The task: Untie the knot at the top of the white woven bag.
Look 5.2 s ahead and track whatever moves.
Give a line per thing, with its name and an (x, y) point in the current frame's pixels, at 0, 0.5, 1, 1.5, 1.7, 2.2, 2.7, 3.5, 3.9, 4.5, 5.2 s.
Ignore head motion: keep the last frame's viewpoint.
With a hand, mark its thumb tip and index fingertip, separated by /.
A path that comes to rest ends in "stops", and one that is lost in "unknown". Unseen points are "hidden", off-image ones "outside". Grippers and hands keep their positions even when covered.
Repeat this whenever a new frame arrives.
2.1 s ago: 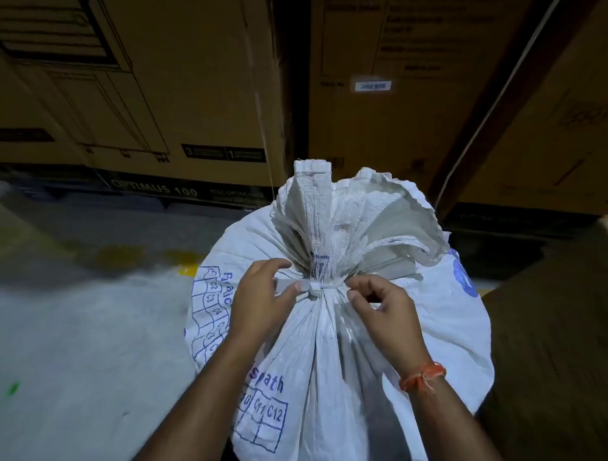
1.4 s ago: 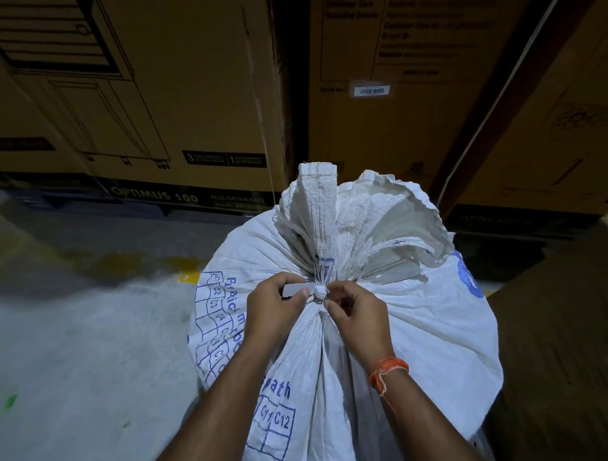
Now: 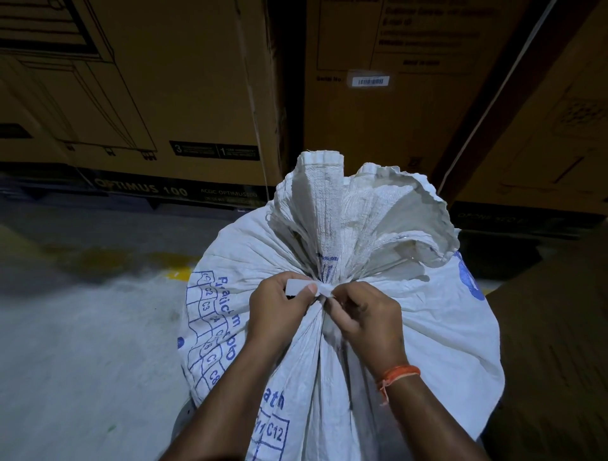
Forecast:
white plastic tie cord with tag: (325, 289) (324, 290) (325, 290) (330, 290) (329, 288) (327, 290) (327, 297) (336, 297) stops
left hand: (310, 285)/(312, 289) (311, 286)/(312, 289) (313, 285)/(314, 287) (301, 274)/(316, 263) (312, 289)/(322, 273) (306, 291)/(312, 283) (309, 294)/(317, 292) (326, 295)/(322, 290) (319, 297)/(322, 295) stops
right hand: (333, 299)/(337, 303) (336, 301)/(336, 301) (336, 301)/(340, 305) (340, 304)/(343, 305) (339, 300)/(341, 302) (322, 290)/(334, 288) (329, 292)/(328, 296) (337, 303)/(339, 303) (338, 303)/(338, 303) (336, 309)/(338, 304) (336, 309)/(339, 305)

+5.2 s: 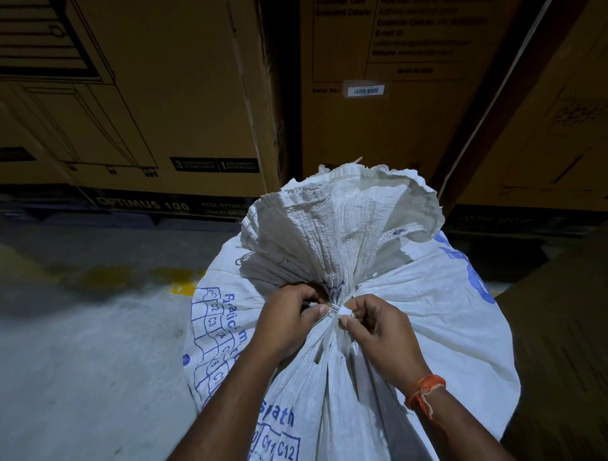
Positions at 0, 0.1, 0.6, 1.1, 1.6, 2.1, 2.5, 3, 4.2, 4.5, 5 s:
left hand: (326, 306)/(323, 307) (326, 307)/(324, 308) (324, 308)/(320, 306) (321, 306)/(312, 301) (320, 305)/(312, 302) (320, 306)/(320, 304) (324, 305)/(319, 301) (328, 310)/(325, 307) (325, 302)/(317, 303) (322, 305)/(323, 306) (315, 306)/(311, 305)

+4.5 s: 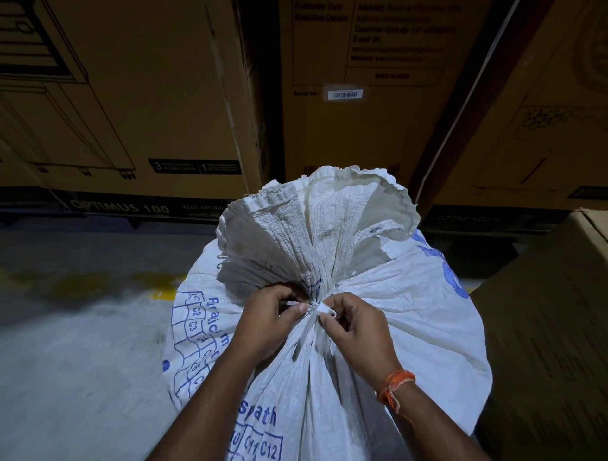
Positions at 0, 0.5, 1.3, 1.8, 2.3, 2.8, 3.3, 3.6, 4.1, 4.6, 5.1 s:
left hand: (304, 305)/(305, 305) (296, 306)/(293, 305) (303, 305)/(305, 306) (298, 304)/(293, 302) (299, 303)/(294, 302) (296, 303)/(293, 299) (294, 302)/(291, 298) (301, 303)/(293, 296) (294, 303)/(290, 300) (297, 304)/(293, 301) (296, 305)/(295, 303)

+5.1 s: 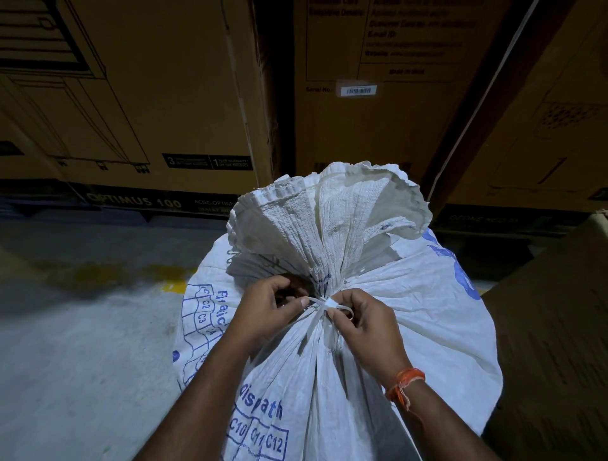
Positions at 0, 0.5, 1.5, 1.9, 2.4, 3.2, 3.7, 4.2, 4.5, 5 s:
left hand: (305, 301)/(304, 299) (317, 307)/(317, 305) (312, 300)/(309, 300) (324, 317)/(320, 306) (325, 308)/(319, 309) (318, 305)/(319, 307) (323, 316)/(319, 305) (321, 315)/(319, 305) (320, 314)/(319, 306) (319, 312)/(317, 309)
right hand: (332, 311)/(332, 310) (332, 312)/(332, 308) (337, 318)/(339, 322) (340, 317)/(340, 323) (340, 319)/(342, 326) (331, 316)/(329, 307) (332, 313)/(342, 308) (342, 319)/(346, 327) (340, 319)/(345, 323) (349, 326)/(352, 332)

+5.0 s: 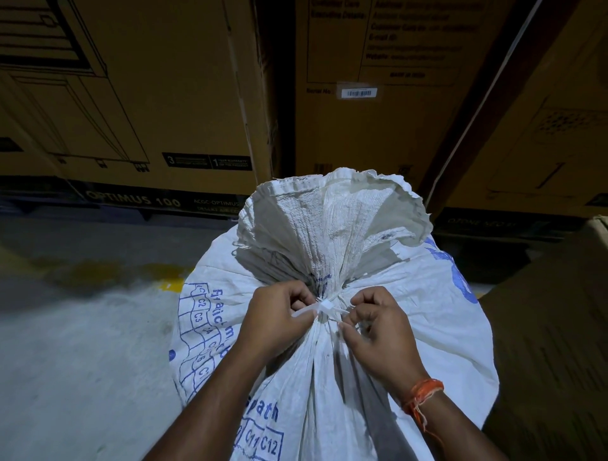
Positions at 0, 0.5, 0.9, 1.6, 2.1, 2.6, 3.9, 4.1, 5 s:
left hand: (316, 313)/(314, 311) (316, 315)/(314, 312) (318, 313)/(319, 309) (326, 308)/(320, 294) (314, 305)/(322, 301) (314, 303)/(319, 303) stops
right hand: (346, 328)/(349, 334) (347, 347)/(355, 353) (355, 327)/(348, 326) (339, 309)/(337, 312) (337, 311)/(339, 319) (335, 311)/(340, 320) (339, 318)/(342, 325) (340, 317)/(343, 325) (332, 313)/(337, 324)

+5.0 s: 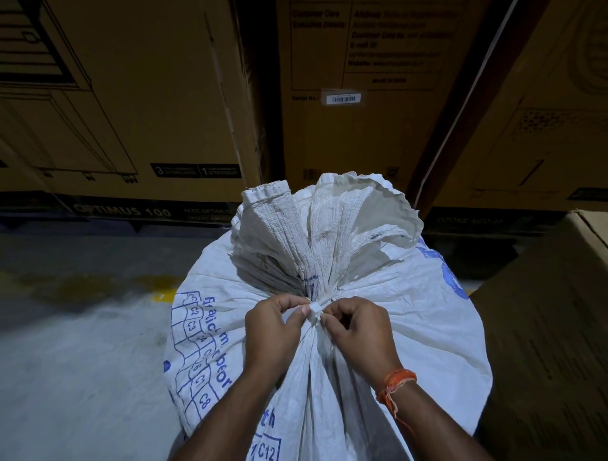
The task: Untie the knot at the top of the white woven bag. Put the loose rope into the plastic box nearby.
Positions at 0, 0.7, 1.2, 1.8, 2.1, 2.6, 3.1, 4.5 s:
white plastic tie cord with tag: (315, 309) (316, 308) (317, 307) (315, 308) (322, 314) (390, 393) outside outside
left hand: (304, 305)/(309, 306) (304, 305)/(309, 306) (305, 305)/(309, 307) (302, 305)/(307, 307) (309, 313)/(314, 313) (355, 412)/(368, 420) outside outside
right hand: (324, 316)/(328, 327) (323, 318)/(330, 327) (329, 320)/(336, 331) (326, 318)/(337, 332) (342, 310)/(341, 323) (398, 365)/(401, 383) outside outside

